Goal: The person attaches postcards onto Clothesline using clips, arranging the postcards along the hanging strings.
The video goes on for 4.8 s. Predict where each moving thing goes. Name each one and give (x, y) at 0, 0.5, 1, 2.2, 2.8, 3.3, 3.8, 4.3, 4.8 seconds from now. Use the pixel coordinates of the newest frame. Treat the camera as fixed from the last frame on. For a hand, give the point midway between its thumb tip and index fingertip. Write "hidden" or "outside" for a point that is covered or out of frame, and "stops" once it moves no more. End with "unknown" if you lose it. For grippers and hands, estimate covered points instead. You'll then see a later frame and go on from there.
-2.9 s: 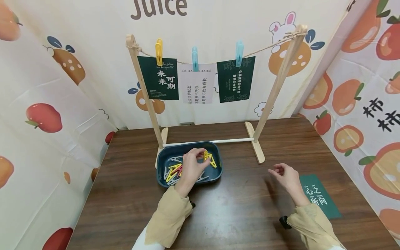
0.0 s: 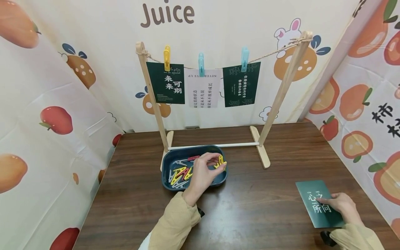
green postcard with white 心之所向 lettering: hidden (313, 205) (305, 196) (288, 153) (286, 124) (287, 103) (286, 89) (284, 82) hidden
yellow plastic clothespin: (221, 162) (230, 159) (236, 152) (253, 121) (263, 98) (270, 74) (276, 56) (283, 37) hidden
left hand: (225, 162) (232, 156) (237, 148) (255, 114) (267, 90) (275, 65) (281, 44) (287, 25) unknown

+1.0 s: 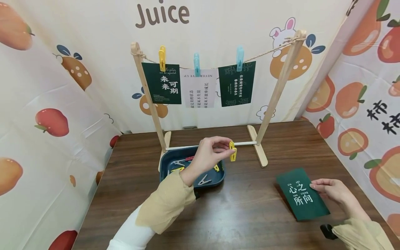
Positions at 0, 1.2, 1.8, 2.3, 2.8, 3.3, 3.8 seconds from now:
green postcard with white 心之所向 lettering: (302, 194) (284, 151) (282, 123) (282, 102) (281, 88) (279, 81) hidden
yellow plastic clothespin: (233, 151) (249, 120) (259, 97) (265, 73) (271, 55) (277, 36) hidden
left hand: (234, 148) (251, 114) (262, 89) (269, 64) (275, 44) (281, 24) unknown
right hand: (312, 187) (303, 148) (301, 118) (303, 97) (300, 81) (298, 73) unknown

